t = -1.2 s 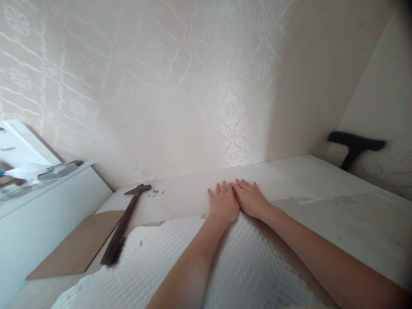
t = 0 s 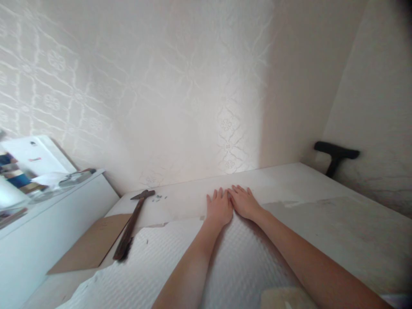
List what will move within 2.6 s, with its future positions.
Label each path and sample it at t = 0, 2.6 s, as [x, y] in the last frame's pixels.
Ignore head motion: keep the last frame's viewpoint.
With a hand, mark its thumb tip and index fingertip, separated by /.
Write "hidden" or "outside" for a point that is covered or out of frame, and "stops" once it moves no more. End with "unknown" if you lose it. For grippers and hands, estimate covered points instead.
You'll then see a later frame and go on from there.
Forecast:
right hand: [231, 197]/[227, 190] [308, 267]/[280, 251]

